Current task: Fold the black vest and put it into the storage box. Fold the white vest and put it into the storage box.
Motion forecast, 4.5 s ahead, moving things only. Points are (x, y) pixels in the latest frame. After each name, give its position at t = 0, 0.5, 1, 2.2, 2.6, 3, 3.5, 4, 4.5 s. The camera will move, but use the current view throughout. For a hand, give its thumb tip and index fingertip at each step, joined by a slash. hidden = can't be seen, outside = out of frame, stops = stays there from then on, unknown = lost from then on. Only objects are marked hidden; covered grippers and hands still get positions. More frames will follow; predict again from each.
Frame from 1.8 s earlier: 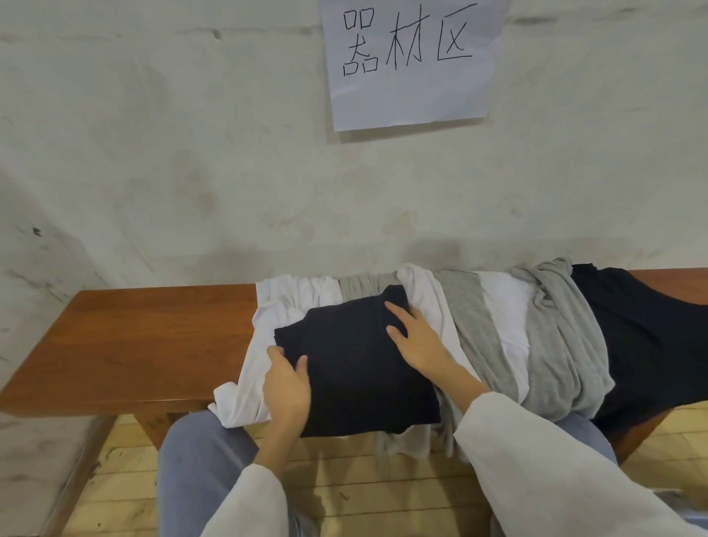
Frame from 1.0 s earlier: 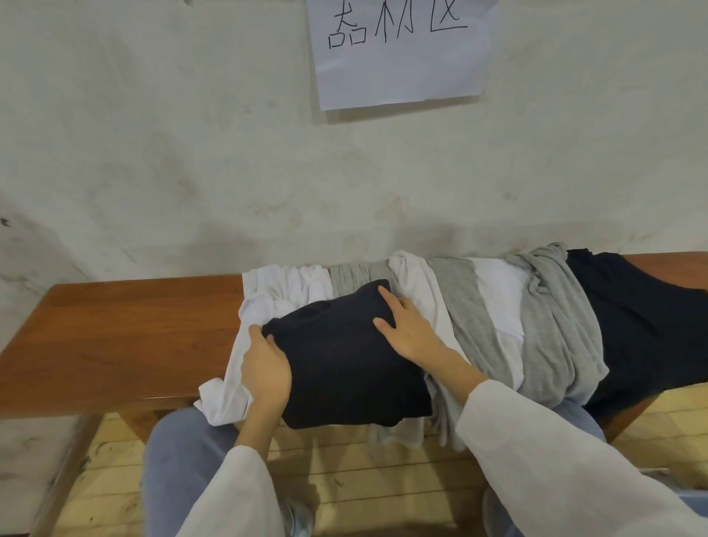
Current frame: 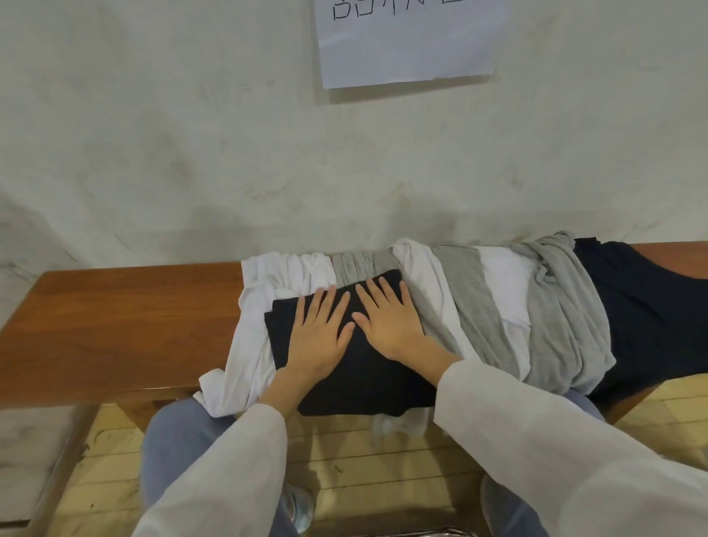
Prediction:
black vest: (348, 349) (347, 345) (343, 351) outside outside outside outside stops
left hand: (350, 320)/(343, 296) (320, 398)/(303, 389) (300, 384)/(297, 371) outside outside (586, 511)/(590, 504) outside outside outside
right hand: (357, 310)/(361, 284) (401, 324)/(417, 338) (398, 341)/(391, 296) outside outside outside outside outside outside

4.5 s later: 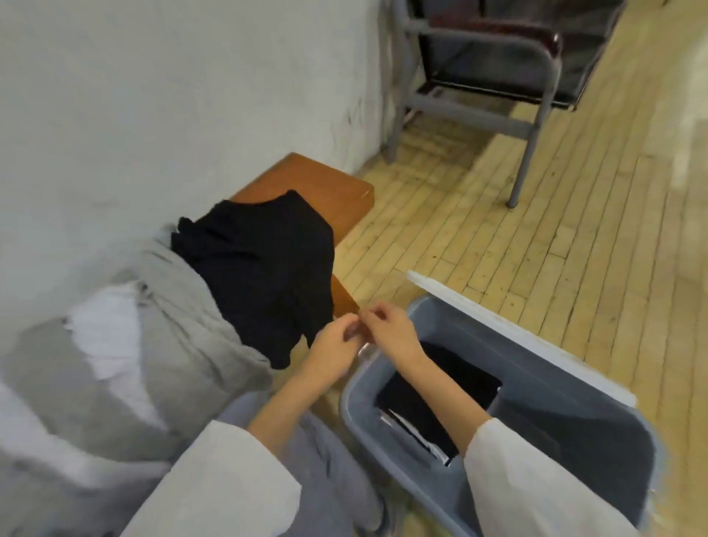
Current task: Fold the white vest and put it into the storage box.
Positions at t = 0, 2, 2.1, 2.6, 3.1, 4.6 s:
right hand: (361, 312)/(356, 320) outside outside (30, 346)/(57, 378) (2, 260)/outside (104, 412)/(51, 397)

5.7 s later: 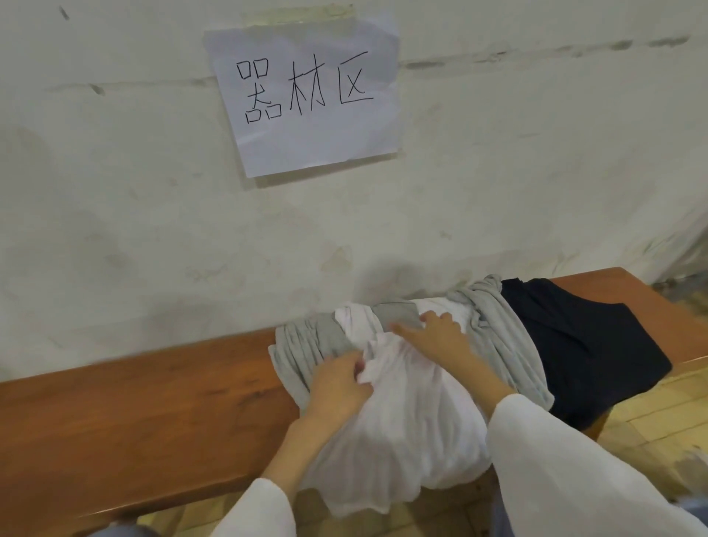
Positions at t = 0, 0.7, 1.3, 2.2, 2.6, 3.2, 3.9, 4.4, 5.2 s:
white vest: (398, 426) (381, 372) (392, 402) (406, 458) (389, 396) (377, 348) (374, 325) (333, 227) (354, 394)
left hand: (368, 379)/(363, 377) (302, 314)/(319, 267) (340, 417)/(328, 436) (253, 454)/(253, 443) (249, 426)/(263, 411) (273, 364)/(284, 371) (284, 304)/(284, 300) (197, 176)/(198, 184) (246, 406)/(236, 418)
right hand: (387, 322)/(422, 319) (380, 283)/(396, 245) (465, 400)/(484, 407) (551, 456)/(543, 435) (537, 401)/(529, 398) (445, 334)/(471, 345) (459, 315)/(465, 325) (461, 180)/(463, 184) (460, 366)/(475, 362)

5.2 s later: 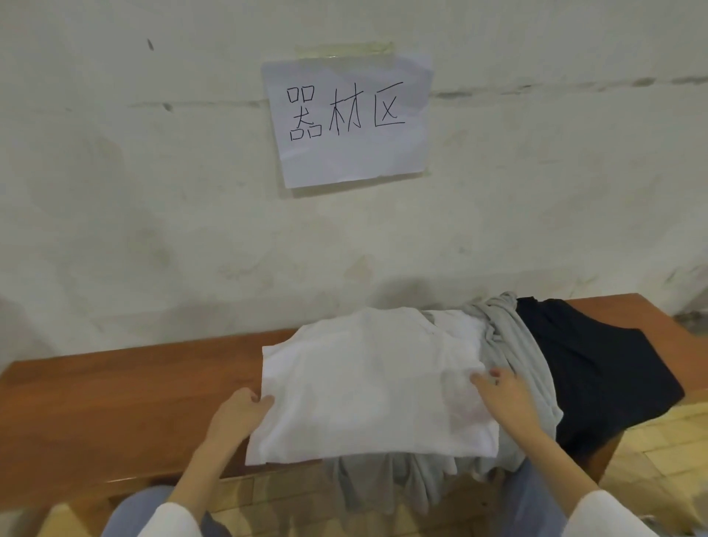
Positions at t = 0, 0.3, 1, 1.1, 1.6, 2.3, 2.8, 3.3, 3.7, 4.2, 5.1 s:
white vest: (371, 393) (374, 391) (373, 389) (373, 390) (377, 388) (383, 381) (379, 396) (375, 408) (374, 404) (380, 378) (380, 369)
left hand: (270, 396)/(261, 406) (292, 340)/(279, 348) (270, 347)/(280, 340) (268, 343)/(277, 338) (274, 392)/(260, 401) (237, 417)/(237, 437) (290, 355)/(281, 345) (337, 312)/(327, 317) (337, 324)/(332, 332) (316, 291)/(326, 288) (330, 222)/(331, 221)
right hand: (472, 374)/(487, 373) (457, 345)/(473, 343) (471, 334)/(470, 334) (474, 326)/(473, 329) (473, 367)/(483, 392) (516, 371)/(526, 375) (443, 325)/(453, 332) (381, 303)/(396, 309) (391, 313)/(393, 318) (388, 261)/(382, 266) (414, 234)/(408, 231)

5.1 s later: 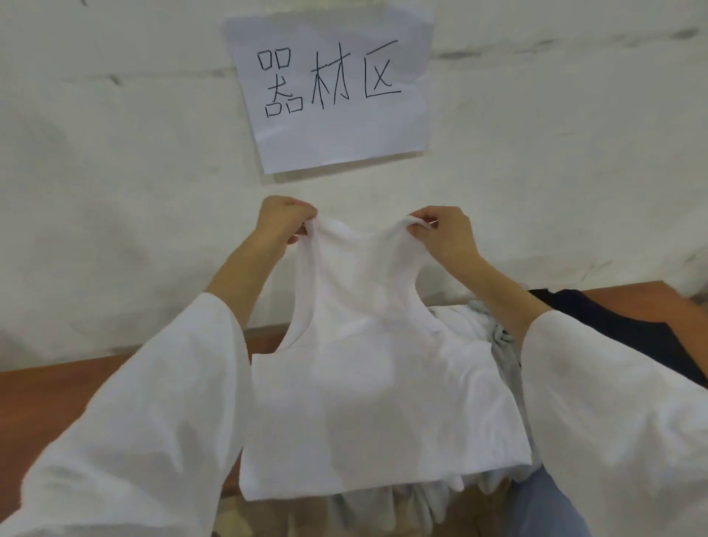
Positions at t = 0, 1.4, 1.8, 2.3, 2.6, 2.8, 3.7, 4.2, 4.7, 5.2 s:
white vest: (376, 382) (379, 414) (377, 409) (373, 414) (373, 414) (374, 414) (324, 406) (316, 419) (303, 421) (315, 417)
left hand: (315, 213)/(316, 212) (351, 485)/(334, 441) (461, 517)/(454, 443) (474, 427)/(470, 394) (466, 421)/(450, 385) (435, 419)/(438, 384) (273, 395)/(294, 397) (286, 412)/(287, 387) (261, 430)/(247, 389) (288, 410)/(278, 377)
right hand: (413, 226)/(406, 222) (477, 464)/(475, 464) (483, 455)/(485, 458) (462, 390)/(459, 376) (557, 380)/(475, 360) (508, 422)/(470, 399) (248, 462)/(269, 421) (294, 341)/(298, 332) (268, 354)/(270, 346) (328, 393)/(341, 355)

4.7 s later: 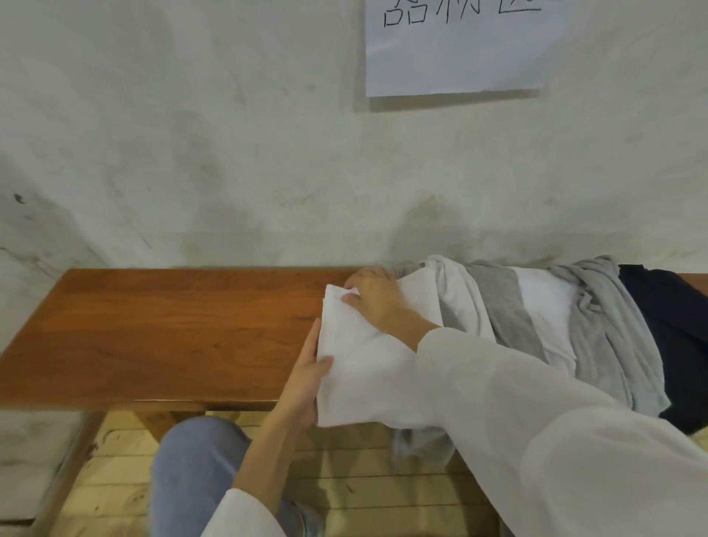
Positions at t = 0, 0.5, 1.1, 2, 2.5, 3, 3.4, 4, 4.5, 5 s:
white vest: (378, 354) (397, 352) (389, 351) (641, 381) outside outside outside outside outside outside
left hand: (346, 355)/(327, 317) (373, 341)/(361, 310) (345, 355)/(324, 361) (539, 354)/(554, 306) outside outside outside outside outside outside
right hand: (345, 288)/(344, 281) (417, 331)/(419, 299) (423, 348)/(439, 339) outside/(696, 385) outside outside outside outside outside outside

